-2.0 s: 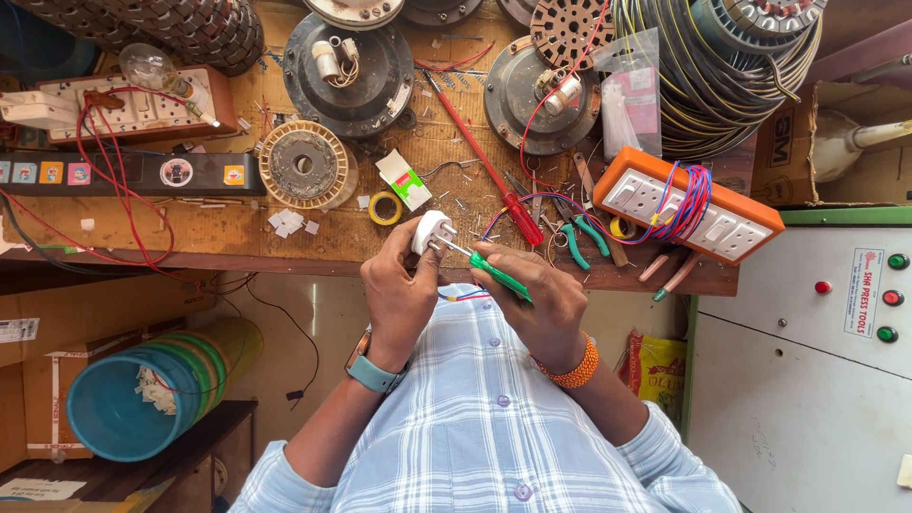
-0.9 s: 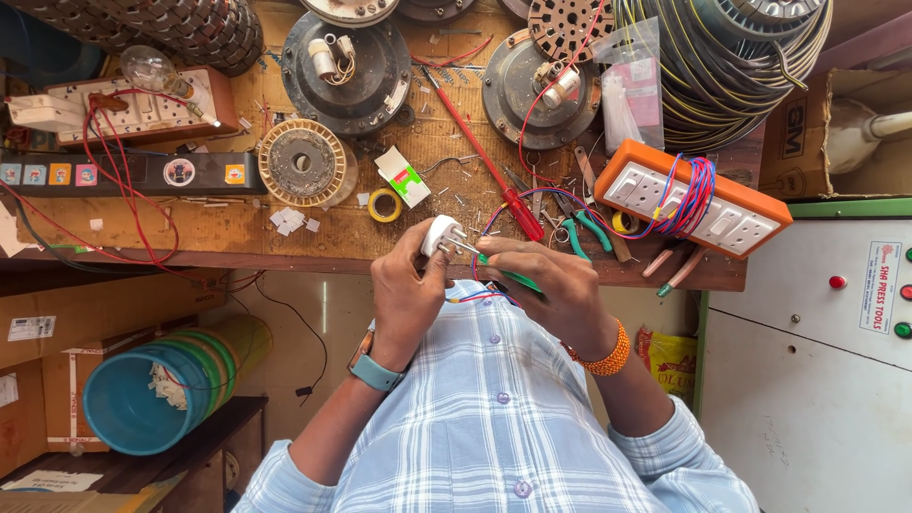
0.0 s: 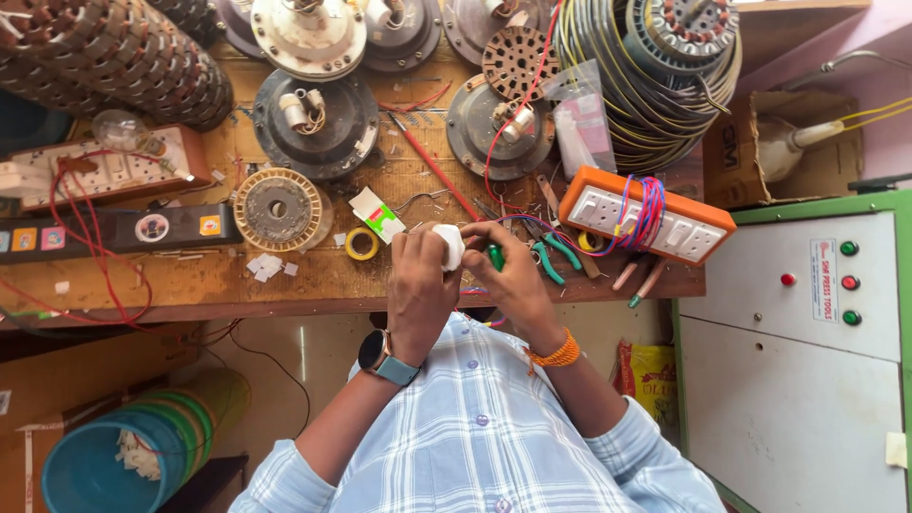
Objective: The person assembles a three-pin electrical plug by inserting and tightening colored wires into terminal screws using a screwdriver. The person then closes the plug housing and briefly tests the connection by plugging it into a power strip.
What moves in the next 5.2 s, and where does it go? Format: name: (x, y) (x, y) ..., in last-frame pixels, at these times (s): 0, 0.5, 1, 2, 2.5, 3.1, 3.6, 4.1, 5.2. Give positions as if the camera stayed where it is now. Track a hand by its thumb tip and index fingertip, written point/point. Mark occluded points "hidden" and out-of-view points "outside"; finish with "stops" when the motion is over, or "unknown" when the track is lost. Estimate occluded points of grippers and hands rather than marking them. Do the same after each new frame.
white three-pin plug with red and blue cord: (447, 247) (459, 255) (464, 276) (447, 377) (437, 394) (434, 274) (422, 268) (466, 240) (468, 244)
green-handled screwdriver: (494, 255) (500, 252) (508, 277) (501, 368) (496, 380) (477, 287) (476, 187) stops
left hand: (463, 256)/(444, 239) (448, 265)/(437, 229) (465, 313)/(441, 254) (437, 406)/(431, 345) (429, 424)/(413, 361) (455, 289)/(440, 248) (434, 285)/(400, 232) (421, 285)/(403, 261) (221, 410)/(229, 411)
right hand: (465, 255)/(460, 238) (469, 254)/(462, 234) (468, 295)/(460, 254) (449, 406)/(454, 354) (448, 421)/(446, 367) (455, 284)/(444, 251) (480, 198)/(478, 165) (464, 251)/(453, 222) (453, 264)/(480, 221)

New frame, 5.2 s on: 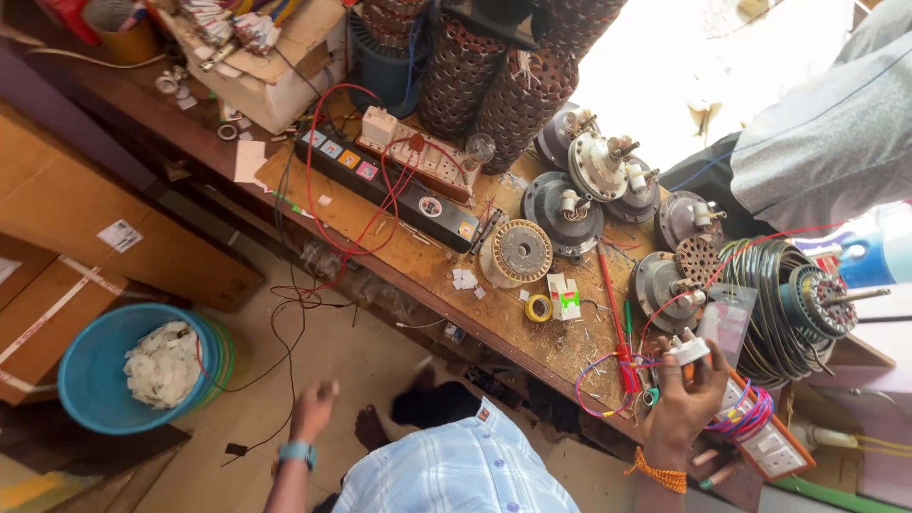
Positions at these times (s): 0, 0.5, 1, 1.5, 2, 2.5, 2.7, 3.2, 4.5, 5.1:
white three-pin plug with red and blue cord: (688, 352) (665, 358) (681, 396) (634, 362) (552, 302) (451, 235) (411, 170) (391, 132) (371, 136) hidden
cream plug adapter with red leads: (378, 127) (378, 127) (383, 128) (371, 108) (342, 117) (347, 123) (347, 123) (347, 123) (347, 123) hidden
left hand: (347, 365)/(336, 372) (363, 136)/(355, 125) (386, 137)/(395, 99) (388, 122)/(384, 103) (354, 103)/(325, 88) (331, 113)/(338, 125) (318, 170)/(322, 180) (304, 204)/(310, 212) (356, 271)/(359, 279) (435, 328)/(435, 334)
right hand: (667, 359)/(707, 342) (648, 350)/(684, 343) (651, 374)/(698, 374) (606, 340)/(651, 340) (527, 293)/(563, 267) (433, 223)/(463, 197) (391, 153)/(415, 123) (366, 114)/(379, 78) (432, 284)/(437, 283) (767, 428)/(797, 421)

